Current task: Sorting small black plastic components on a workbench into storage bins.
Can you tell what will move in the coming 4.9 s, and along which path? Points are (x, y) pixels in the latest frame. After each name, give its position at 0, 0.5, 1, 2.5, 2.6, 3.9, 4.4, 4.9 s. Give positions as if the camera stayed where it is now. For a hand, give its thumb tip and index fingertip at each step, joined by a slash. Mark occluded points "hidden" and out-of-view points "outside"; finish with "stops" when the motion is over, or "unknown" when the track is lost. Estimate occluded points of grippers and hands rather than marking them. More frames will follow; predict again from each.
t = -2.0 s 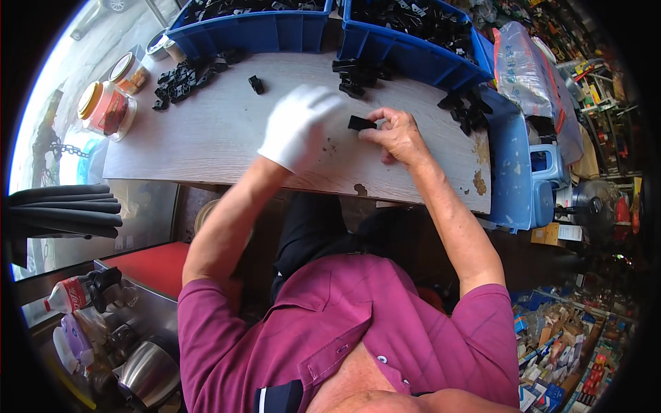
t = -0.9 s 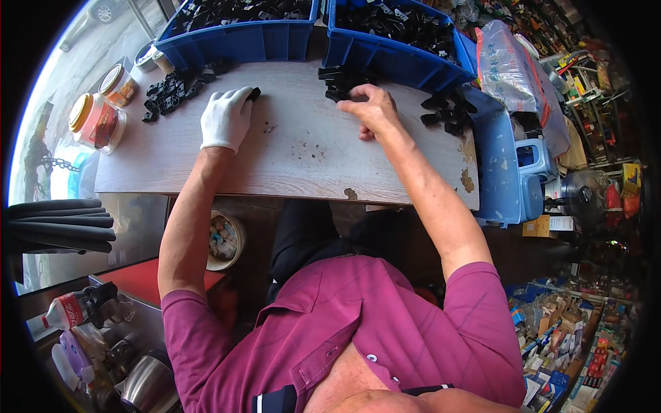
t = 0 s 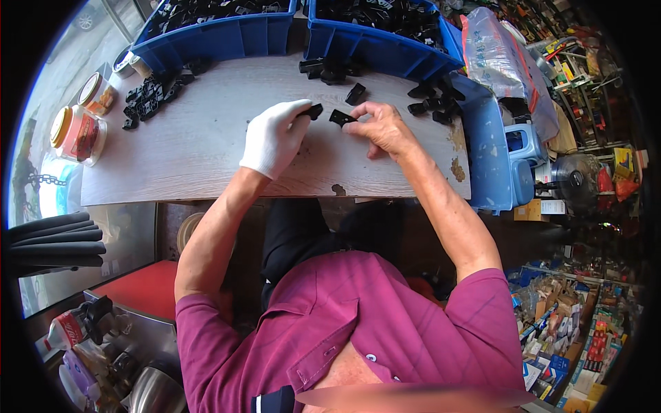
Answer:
black plastic housing: (341, 118) (351, 124) (340, 123) (460, 115) (460, 116) hidden hidden hidden
black plastic housing: (355, 94) (355, 94) (355, 94) (355, 94) (355, 94) (348, 102) (337, 126) (327, 117)
small black plastic insert: hidden hidden hidden (165, 117) (164, 119) (247, 110) (242, 112) (249, 106)
left hand: (305, 118)/(308, 103) (333, 133)/(345, 121) (276, 155)/(258, 129) (158, 120)/(159, 110) (158, 121)/(160, 111) (238, 120)/(240, 110) (331, 124)/(336, 113) (250, 110)/(250, 89)
right hand: (346, 128)/(352, 119) (343, 134)/(344, 122) (343, 132)/(349, 121) (458, 111)/(463, 116) (459, 111)/(465, 117) (349, 102)/(356, 111) (336, 117)/(342, 130) (330, 114)/(343, 114)

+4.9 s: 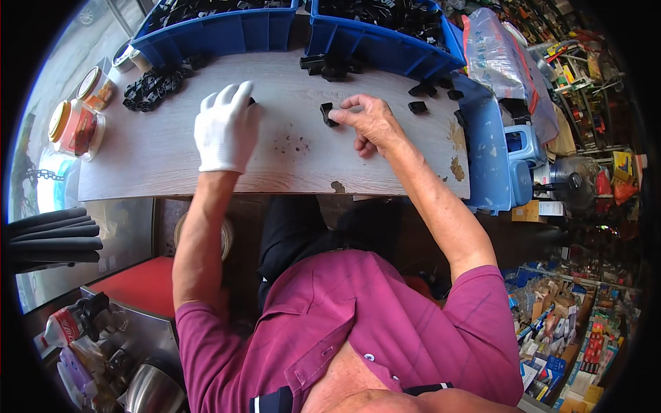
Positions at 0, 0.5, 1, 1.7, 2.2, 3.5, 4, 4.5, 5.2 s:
black plastic housing: (328, 114) (324, 111) (320, 101) (343, 110) (333, 113) (398, 90) stops
small black plastic insert: (251, 101) (279, 99) (307, 99) hidden hidden hidden hidden hidden hidden
black plastic housing: hidden hidden hidden hidden hidden (344, 71) (360, 86) (345, 102) (343, 98)
left hand: (252, 105)/(252, 84) (307, 111)/(314, 99) (302, 105)/(304, 92) (323, 117)/(335, 111) (211, 92)/(216, 78) (252, 112)/(257, 104) (251, 112)/(256, 101) (342, 117)/(343, 87) (338, 103)/(347, 88)
right hand: (332, 111)/(344, 111) (333, 122)/(339, 118) (316, 111)/(330, 107) (333, 122)/(330, 108) (333, 122)/(339, 110) (329, 79)/(338, 65) (358, 77)/(364, 79) (345, 100)/(346, 103) (344, 101)/(344, 108)

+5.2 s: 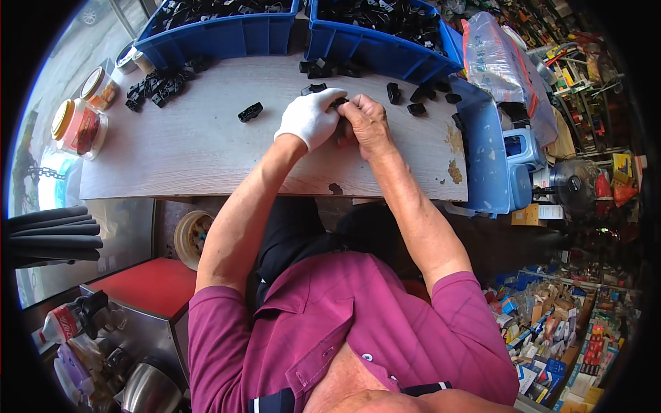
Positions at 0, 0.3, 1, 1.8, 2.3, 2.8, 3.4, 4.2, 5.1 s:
small black plastic insert: (250, 112) (250, 112) (250, 112) (265, 109) (272, 115) hidden hidden hidden hidden
black plastic housing: (340, 102) (340, 103) (338, 119) (325, 133) (325, 139) (334, 134) (332, 135) (417, 97) hidden
small black plastic insert: hidden hidden hidden hidden hidden hidden hidden (170, 104) (184, 106)
left hand: (334, 106)/(343, 92) (333, 105)/(342, 89) (325, 101)/(330, 87) (263, 115)/(261, 105) (267, 125)/(269, 110) (322, 139)/(333, 125) (312, 143)/(322, 128) (167, 113)/(169, 110) (178, 107)/(180, 101)
right hand: (340, 105)/(341, 112) (340, 105)/(343, 111) (343, 104)/(348, 117) (336, 128)/(338, 125) (325, 148)/(332, 129) (333, 145)/(329, 132) (334, 144)/(331, 132) (408, 106)/(413, 105) (349, 117)/(340, 95)

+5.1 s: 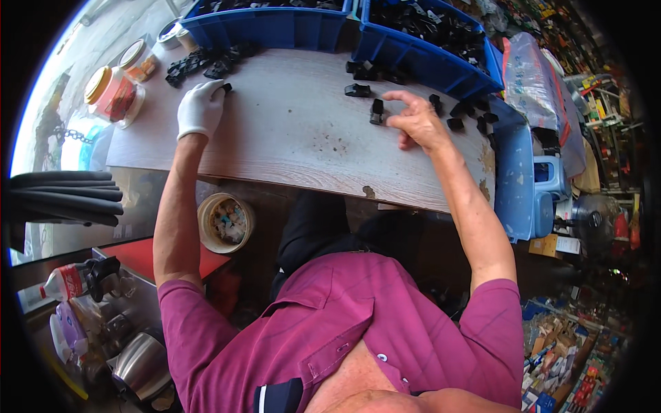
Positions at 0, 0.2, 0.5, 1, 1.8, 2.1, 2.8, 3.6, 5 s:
black plastic housing: (377, 112) (375, 111) (370, 116) (352, 111) (369, 119) (359, 120) (447, 111) (446, 116) hidden
small black plastic insert: (226, 88) (232, 89) (240, 89) (337, 101) hidden hidden hidden hidden hidden
small black plastic insert: hidden hidden hidden (217, 70) (217, 70) (217, 70) (241, 79) (338, 86) hidden
left hand: (220, 87)/(222, 82) (223, 87)/(224, 85) (235, 99)/(240, 85) (327, 108)/(337, 94) (344, 128)/(359, 116) (316, 108)/(330, 92) (233, 76)/(229, 80) (336, 92)/(340, 79) (226, 78)/(228, 68)
right hand: (391, 122)/(383, 99) (381, 123)/(377, 100) (375, 124)/(373, 103) (359, 125)/(365, 109) (366, 129)/(363, 116) (367, 131)/(369, 119) (455, 105)/(460, 105) (352, 99)/(356, 92) (451, 113)/(458, 117)

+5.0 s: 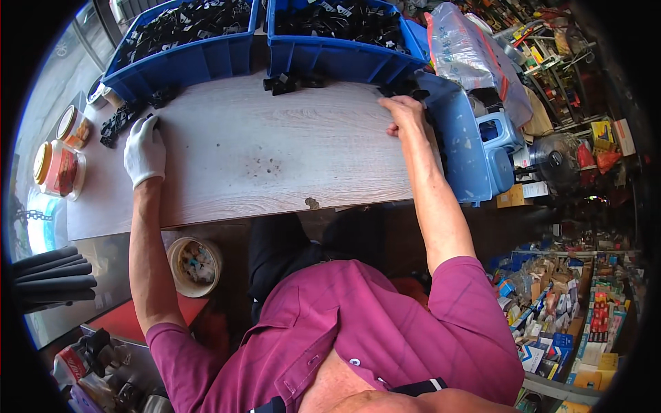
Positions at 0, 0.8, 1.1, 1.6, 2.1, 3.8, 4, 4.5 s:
small black plastic insert: (156, 122) (163, 132) (166, 132) (199, 130) (211, 128) hidden hidden hidden
black plastic housing: hidden hidden hidden (318, 84) (333, 80) (313, 121) (310, 120) (317, 121)
left hand: (154, 127)/(154, 116) (151, 136)/(155, 119) (156, 135)/(154, 125) (192, 140)/(194, 127) (207, 138)/(208, 125) (294, 131)/(303, 120) (294, 128)/(301, 116) (296, 135)/(302, 121)
right hand: (380, 100)/(388, 102) (404, 89)/(414, 80) (410, 89)/(416, 89) (387, 94)/(392, 92) (322, 83)/(328, 77) (305, 132)/(300, 120) (307, 131)/(299, 120) (314, 130)/(305, 117)

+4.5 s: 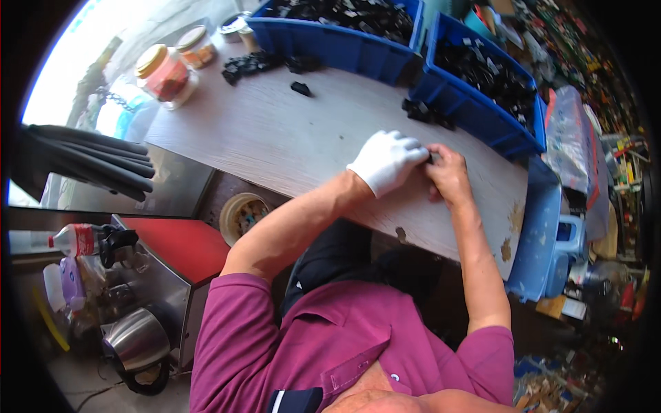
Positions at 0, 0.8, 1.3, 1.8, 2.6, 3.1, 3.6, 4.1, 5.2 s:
small black plastic insert: (301, 89) (304, 88) (299, 81) (337, 107) (336, 109) (346, 110) hidden hidden hidden
black plastic housing: (444, 123) (444, 123) (444, 123) (448, 125) (423, 157) (414, 150) (420, 154) (427, 160) (421, 152)
left hand: (411, 164)/(421, 154) (296, 89)/(296, 84) (292, 75)/(285, 80) (327, 110)/(338, 99) (415, 150)/(410, 145) (333, 114)/(340, 105) (402, 150)/(417, 143) (405, 162)/(419, 153) (286, 87)/(280, 69)
right hand: (426, 166)/(422, 150) (431, 158)/(433, 152) (508, 170)/(512, 170) (442, 128)/(452, 118) (419, 147)/(418, 159) (408, 155)/(419, 142) (409, 159)/(413, 147) (414, 163)/(415, 149) (419, 160)/(424, 153)

